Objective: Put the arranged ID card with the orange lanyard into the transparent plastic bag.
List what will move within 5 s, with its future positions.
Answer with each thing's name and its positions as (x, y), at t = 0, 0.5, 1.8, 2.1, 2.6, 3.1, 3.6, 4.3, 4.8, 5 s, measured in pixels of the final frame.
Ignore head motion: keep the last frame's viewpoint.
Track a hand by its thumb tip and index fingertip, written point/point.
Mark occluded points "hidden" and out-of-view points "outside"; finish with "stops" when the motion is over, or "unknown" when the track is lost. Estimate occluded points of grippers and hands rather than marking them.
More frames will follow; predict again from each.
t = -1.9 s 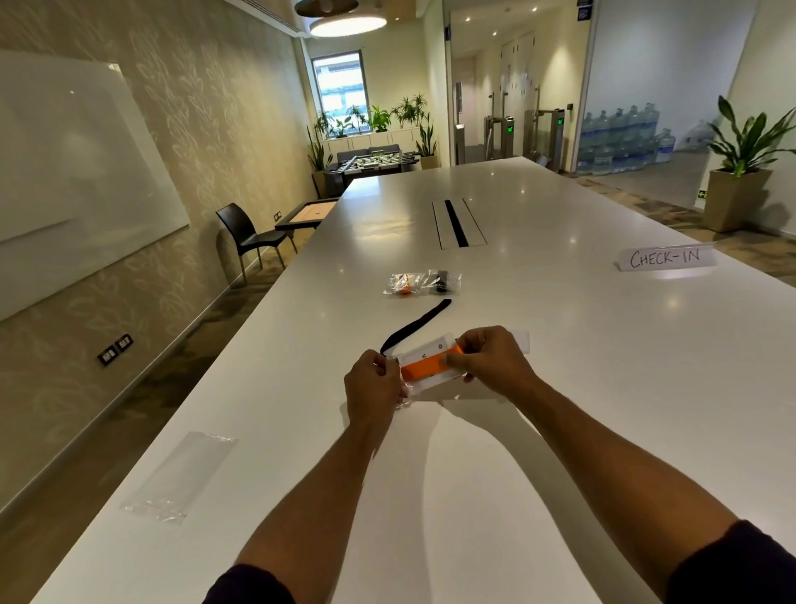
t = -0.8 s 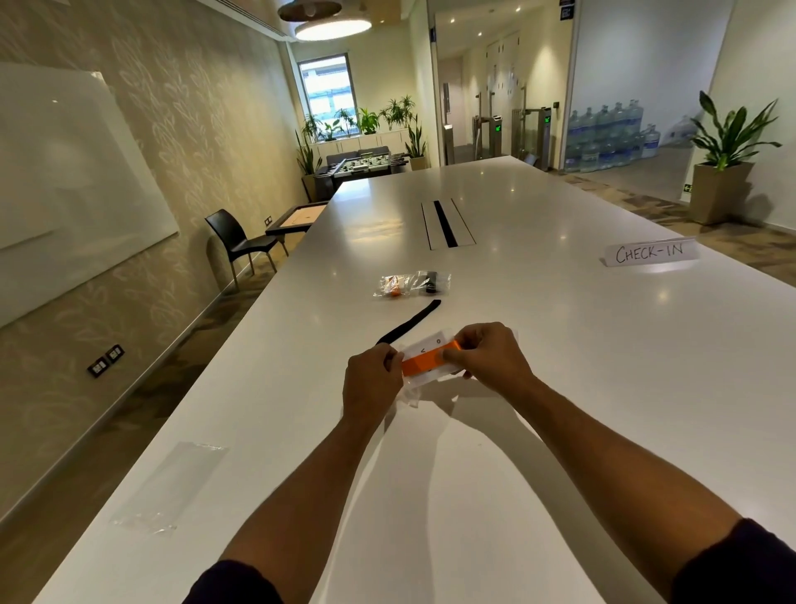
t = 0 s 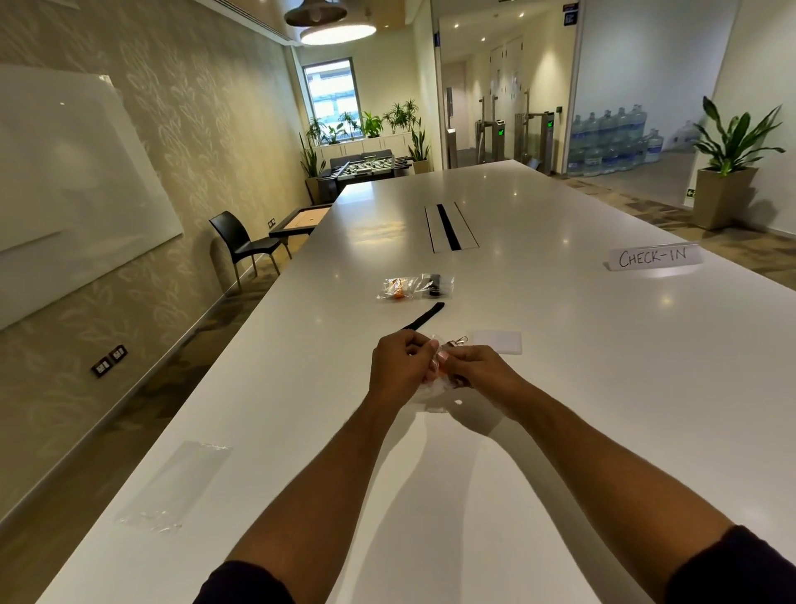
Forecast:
ID card with orange lanyard: (433, 371) (439, 356) (437, 373) (437, 374) (426, 392) (423, 393) (416, 376) (407, 275) (402, 276) (400, 276)
transparent plastic bag: (432, 385) (432, 364) (439, 380) (438, 382) (429, 397) (426, 399) (417, 382) (404, 275) (400, 275) (397, 274)
left hand: (432, 342)/(432, 348) (456, 376)/(438, 348) (424, 336)/(424, 328) (422, 340)/(426, 336) (426, 347)/(429, 347) (424, 344)/(420, 346) (415, 326)/(405, 316) (403, 287)/(396, 283) (400, 286)/(397, 277) (392, 284)/(396, 275)
right hand: (439, 352)/(428, 360) (447, 343)/(440, 345) (433, 337)/(440, 334) (436, 331)/(445, 334) (442, 357)/(442, 356) (439, 354)/(434, 355) (431, 347)/(429, 337) (417, 296)/(408, 286) (409, 283)/(413, 276) (410, 278)/(410, 276)

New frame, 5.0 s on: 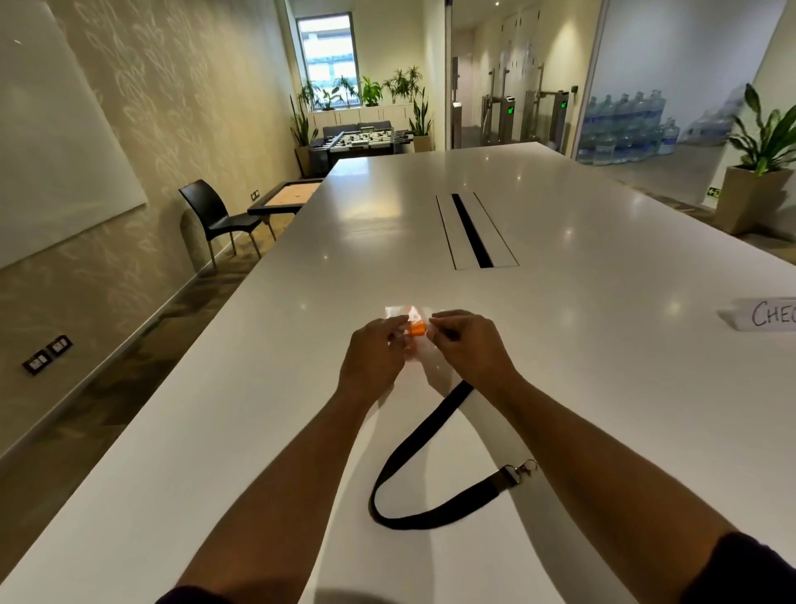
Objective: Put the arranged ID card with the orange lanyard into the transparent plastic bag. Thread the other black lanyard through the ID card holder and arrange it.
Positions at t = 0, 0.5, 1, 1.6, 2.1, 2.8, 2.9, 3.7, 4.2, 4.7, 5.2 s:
transparent plastic bag: (410, 320) (407, 327) (402, 335) stops
black lanyard: (396, 479) (396, 479) (396, 479) (396, 479) (396, 479) (383, 478) (389, 471) (473, 495) (537, 584) (518, 505) (464, 504)
white ID card holder: hidden hidden hidden (547, 480) (555, 505) (488, 559) (474, 562) outside outside (454, 565) (415, 428)
left hand: (401, 337)/(408, 320) (392, 344)/(402, 327) (391, 363)/(390, 328) (587, 506)/(540, 454) (546, 529)/(533, 509) (455, 545)/(456, 553) (437, 546)/(438, 543) outside/(422, 597) (436, 600)/(441, 573) (417, 549)/(420, 528) (378, 407)/(372, 416)
right hand: (431, 330)/(430, 324) (417, 354)/(415, 346) (441, 360)/(441, 327) (555, 464)/(559, 446) (569, 530)/(573, 497) (519, 519)/(505, 550) (532, 511)/(508, 510) (520, 540)/(518, 543) outside/(523, 597) (537, 510)/(518, 489) outside/(437, 599)

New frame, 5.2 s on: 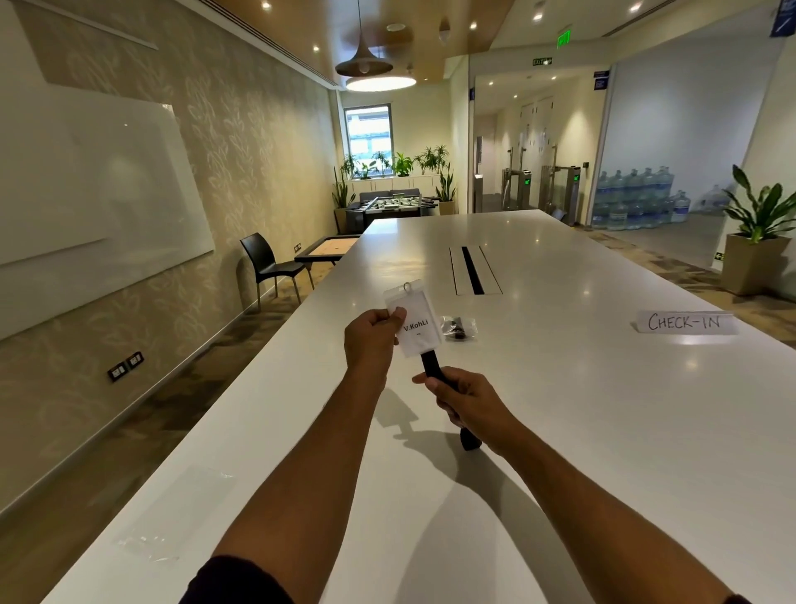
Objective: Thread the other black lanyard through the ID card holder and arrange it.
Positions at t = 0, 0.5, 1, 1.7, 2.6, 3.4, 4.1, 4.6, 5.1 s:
black lanyard: (438, 376) (448, 395) (469, 359) (461, 380) (449, 366) (429, 374) (427, 370) (422, 361) (418, 366)
white ID card holder: (414, 323) (422, 337) (446, 402) (457, 390) (451, 352) (429, 357) (427, 355) (424, 357) (420, 361)
left hand: (399, 311)/(397, 318) (410, 321)/(400, 330) (446, 380)/(440, 380) (450, 380)/(451, 372) (437, 343)/(432, 340) (415, 349)/(411, 355) (416, 342)/(413, 351) (412, 346)/(407, 357) (408, 353)/(398, 364)
right hand: (431, 378)/(418, 379) (435, 381)/(425, 395) (490, 311)/(475, 314) (498, 351)/(500, 373) (451, 383)/(445, 381) (425, 425)/(425, 434) (431, 413)/(427, 424) (436, 398)/(429, 403) (435, 410)/(434, 419)

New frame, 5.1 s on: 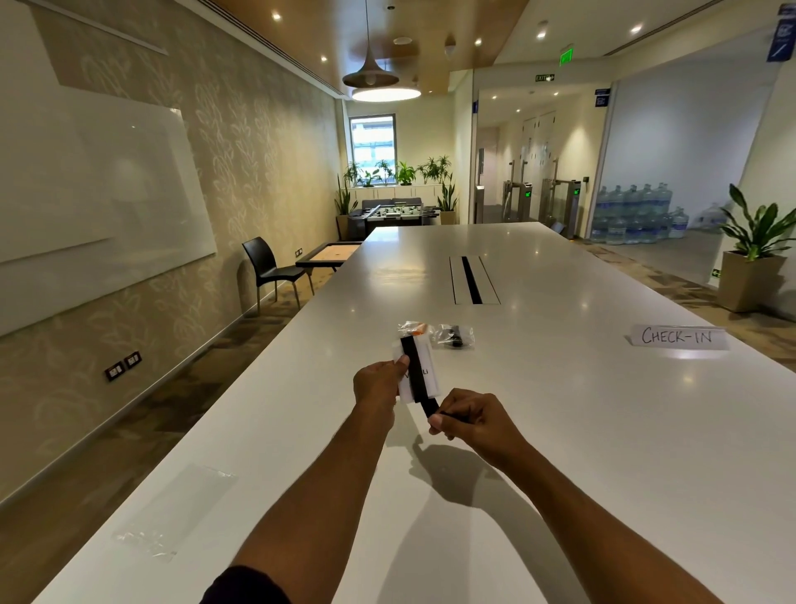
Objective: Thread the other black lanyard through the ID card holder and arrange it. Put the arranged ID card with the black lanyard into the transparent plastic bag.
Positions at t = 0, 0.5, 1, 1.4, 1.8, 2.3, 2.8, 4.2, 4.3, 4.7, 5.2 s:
black lanyard: (415, 372) (425, 374) (447, 400) (436, 430) (422, 434) (423, 435) (416, 427) (448, 413) (448, 415) (443, 422) (456, 412)
white ID card holder: (418, 367) (427, 373) (449, 402) (441, 432) (425, 438) (425, 439) (419, 431) (450, 417) (450, 418) (445, 425) (454, 410)
transparent plastic bag: (177, 511) (177, 511) (177, 511) (177, 511) (178, 511) (179, 510) (308, 483) (405, 463) (406, 460) (419, 448) (451, 441)
left hand: (406, 359)/(396, 369) (417, 362)/(416, 372) (442, 386)/(435, 392) (443, 411)/(434, 413) (325, 429)/(323, 427) (202, 512)/(188, 485) (310, 455)/(303, 462) (411, 445)/(403, 455) (413, 436)/(405, 447) (413, 415)/(412, 431) (438, 409)/(434, 419)
right hand: (431, 415)/(430, 423) (428, 405)/(423, 395) (448, 388)/(454, 366) (449, 414)/(445, 403) (436, 426)/(437, 421) (437, 426)/(437, 422) (431, 418)/(432, 414) (460, 415)/(473, 408) (459, 416)/(473, 408) (455, 417)/(470, 409) (447, 408)/(452, 415)

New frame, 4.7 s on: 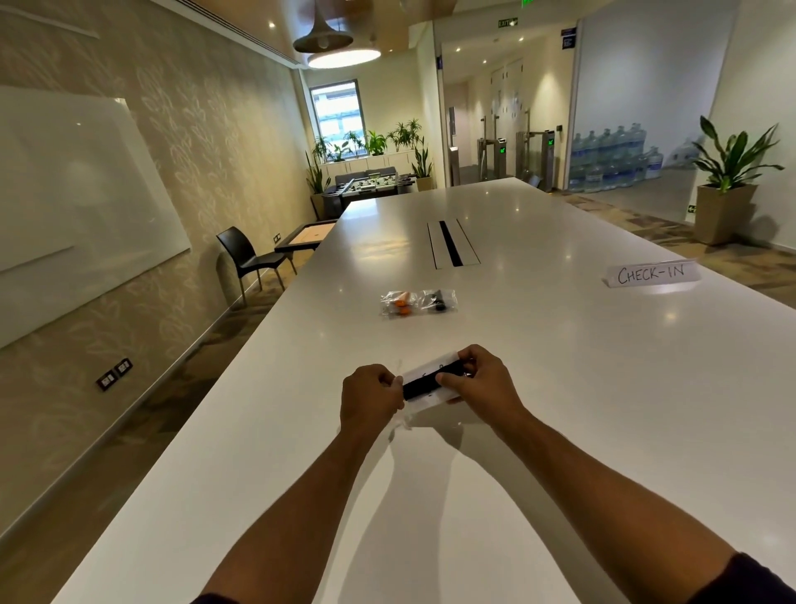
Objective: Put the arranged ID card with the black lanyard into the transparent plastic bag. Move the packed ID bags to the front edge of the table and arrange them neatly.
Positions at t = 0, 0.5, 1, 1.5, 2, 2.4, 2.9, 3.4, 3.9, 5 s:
black lanyard: (429, 382) (440, 371) (430, 381) (422, 351) (418, 313) (433, 303) (435, 286) (436, 293) (434, 286) (435, 295)
white ID card holder: (432, 385) (438, 370) (431, 388) (424, 347) (419, 316) (433, 303) (435, 286) (436, 293) (434, 286) (433, 295)
transparent plastic bag: (404, 408) (434, 398) (432, 389) (424, 336) (419, 311) (431, 295) (432, 280) (435, 283) (431, 278) (429, 288)
left hand: (399, 380)/(400, 395) (422, 371)/(420, 380) (426, 365)/(424, 373) (434, 344)/(424, 341) (425, 328)/(408, 328) (425, 311)/(413, 306) (427, 300)/(424, 291) (422, 305)/(428, 308) (427, 297)/(426, 301) (396, 294)/(399, 304)
right hand: (440, 376)/(453, 367) (431, 369)/(436, 375) (431, 377)/(422, 381) (438, 356)/(437, 348) (442, 338)/(450, 332) (446, 312)/(454, 307) (448, 293)/(451, 285) (446, 293)/(445, 289) (440, 292)/(440, 295) (439, 295)/(437, 292)

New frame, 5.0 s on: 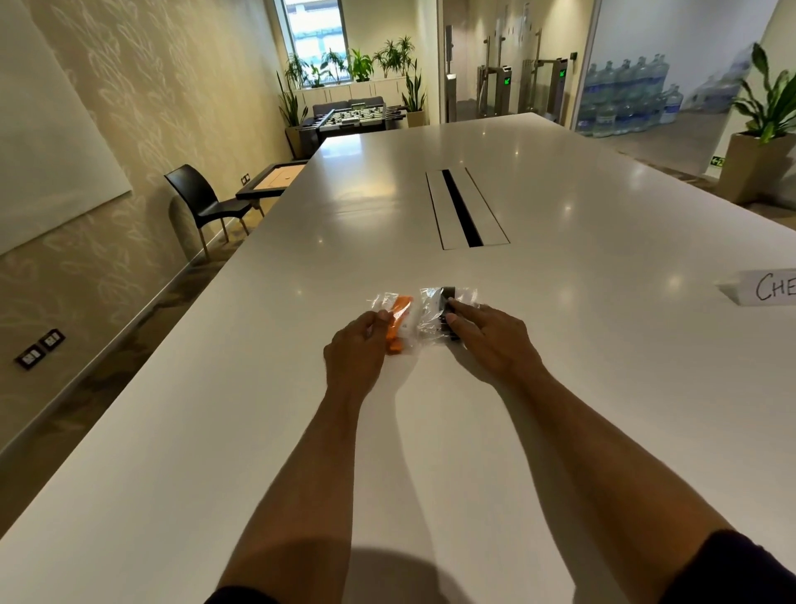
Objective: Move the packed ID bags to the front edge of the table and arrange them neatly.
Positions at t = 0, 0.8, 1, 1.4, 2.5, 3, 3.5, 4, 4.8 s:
ID card with orange lanyard: (397, 320) (402, 317) (404, 326) (403, 330) (466, 445) (546, 493) (705, 523) outside outside
transparent plastic bag: (394, 319) (400, 317) (403, 325) (400, 328) (468, 449) (554, 505) (722, 541) outside outside
black lanyard: (448, 311) (444, 311) (442, 312) (437, 317) (573, 481) (713, 529) outside outside outside
white ID card holder: (445, 311) (444, 312) (442, 314) (437, 318) (573, 481) (713, 529) outside outside outside
transparent plastic bag: (443, 313) (444, 313) (443, 315) (439, 321) (567, 492) (708, 544) outside outside outside
packed bag with orange-lanyard ID: (397, 345) (405, 344) (402, 352) (399, 357) (503, 540) outside outside outside outside
packed bag with black-lanyard ID: (442, 335) (444, 338) (443, 342) (439, 348) (588, 556) outside outside outside outside
left hand: (381, 312)/(388, 325) (406, 325)/(382, 306) (399, 319)/(378, 304) (407, 329)/(394, 322) (511, 473)/(487, 453) (619, 566)/(612, 532) (788, 603)/outside outside outside
right hand: (457, 315)/(451, 303) (450, 326)/(450, 304) (452, 330)/(451, 306) (437, 326)/(451, 325) (564, 511)/(581, 417) (725, 560)/(726, 448) outside outside outside

